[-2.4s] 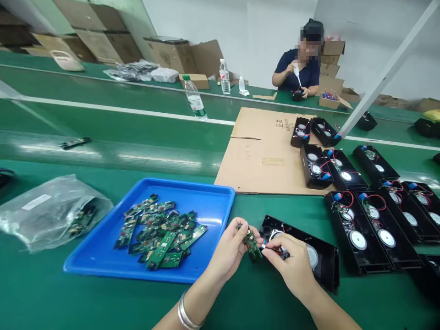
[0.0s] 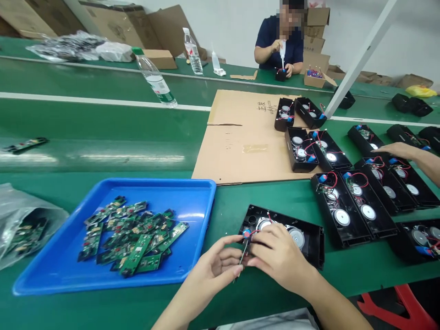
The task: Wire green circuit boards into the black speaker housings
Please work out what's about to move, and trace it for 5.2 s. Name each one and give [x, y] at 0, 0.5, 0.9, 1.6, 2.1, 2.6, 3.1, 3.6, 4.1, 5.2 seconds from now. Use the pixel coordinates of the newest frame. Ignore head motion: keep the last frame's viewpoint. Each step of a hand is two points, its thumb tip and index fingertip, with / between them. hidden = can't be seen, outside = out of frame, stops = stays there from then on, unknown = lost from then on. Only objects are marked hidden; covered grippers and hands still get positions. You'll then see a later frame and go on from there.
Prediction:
green circuit board: [244, 251] [257, 261] [269, 241] [271, 241] [271, 240] [275, 240] [272, 245] [268, 235] [269, 239] [265, 244]
left hand: [242, 262]/[243, 243] [260, 265]/[259, 254] [275, 247]/[271, 233] [275, 244]/[277, 233] [274, 242]/[281, 236] [276, 242]/[281, 236] [271, 247]/[277, 237] [267, 236]/[272, 228] [269, 238]/[273, 234] [272, 244]/[274, 246]
right hand: [254, 249]/[253, 250] [282, 232]/[275, 227] [292, 235]/[287, 240] [286, 240]/[284, 252] [283, 241]/[279, 249] [288, 247]/[281, 248] [286, 234]/[285, 238] [288, 230]/[280, 235] [284, 234]/[279, 240] [283, 237]/[274, 229]

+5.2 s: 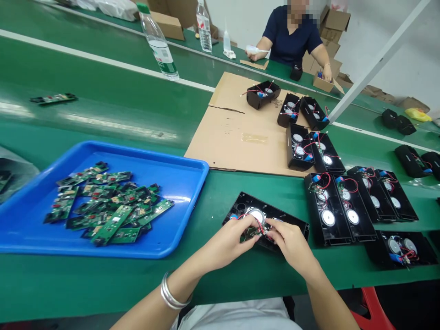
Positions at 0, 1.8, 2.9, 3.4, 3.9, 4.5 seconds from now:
black speaker housing: [266, 224] [369, 133] [348, 152] stops
black speaker housing: [289, 110] [289, 110] [289, 110] [289, 110] [276, 113] [272, 143]
black speaker housing: [314, 113] [314, 113] [314, 113] [310, 114] [297, 115] [295, 139]
left hand: [257, 234]/[259, 236] [298, 151]/[294, 151] unknown
right hand: [269, 229]/[262, 221] [359, 146]/[388, 135] [310, 124]/[314, 119] [297, 120]/[299, 117] [277, 126]/[280, 124] [283, 165]/[280, 162]

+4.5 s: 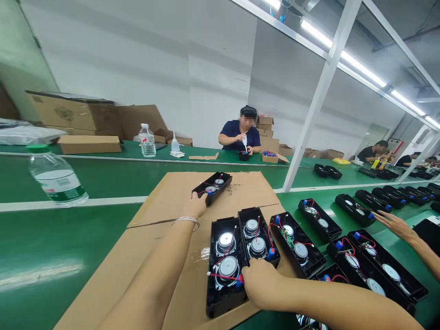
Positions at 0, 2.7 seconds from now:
black speaker housing: [225, 264] [230, 273]
black speaker housing: [257, 237] [265, 259]
black speaker housing: [212, 188] [168, 298]

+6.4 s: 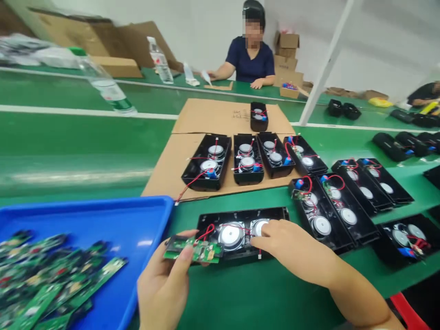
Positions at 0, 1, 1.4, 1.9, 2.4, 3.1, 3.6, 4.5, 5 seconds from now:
green circuit board: hidden [216, 244] [215, 244] [214, 247] [216, 249] [205, 246] [209, 247] [212, 247] [213, 249]
right hand: [274, 243]/[266, 250] [236, 234]/[237, 243] [239, 236]/[241, 245] [238, 240]/[240, 248] [233, 242]/[231, 240] [247, 231]/[238, 221] [237, 240]/[235, 248] [232, 240]/[234, 247] [231, 245]/[235, 252]

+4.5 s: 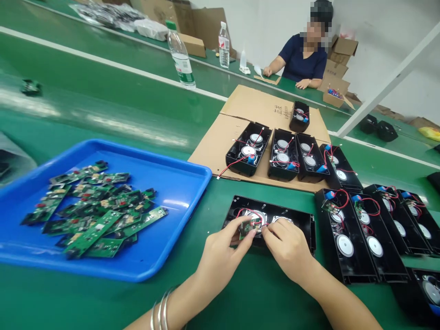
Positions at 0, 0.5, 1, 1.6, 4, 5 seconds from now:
left hand: [252, 230]/[255, 221] [253, 231]/[257, 223] [256, 234]/[264, 228] [253, 236]/[247, 219] [119, 197]/[119, 191] [36, 268]/[70, 243]
right hand: [266, 230]/[261, 237] [263, 234]/[261, 242] [264, 228]/[261, 222] [278, 268]/[274, 214] unknown

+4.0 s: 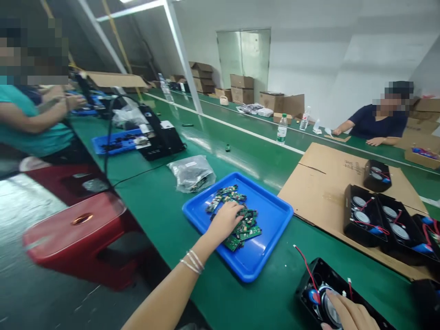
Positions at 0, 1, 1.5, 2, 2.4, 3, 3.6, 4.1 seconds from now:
green circuit board: hidden hidden hidden [302, 309] [313, 306] [326, 319] [313, 325] [340, 311]
left hand: [246, 214]/[246, 210] [219, 243]/[229, 235] unknown

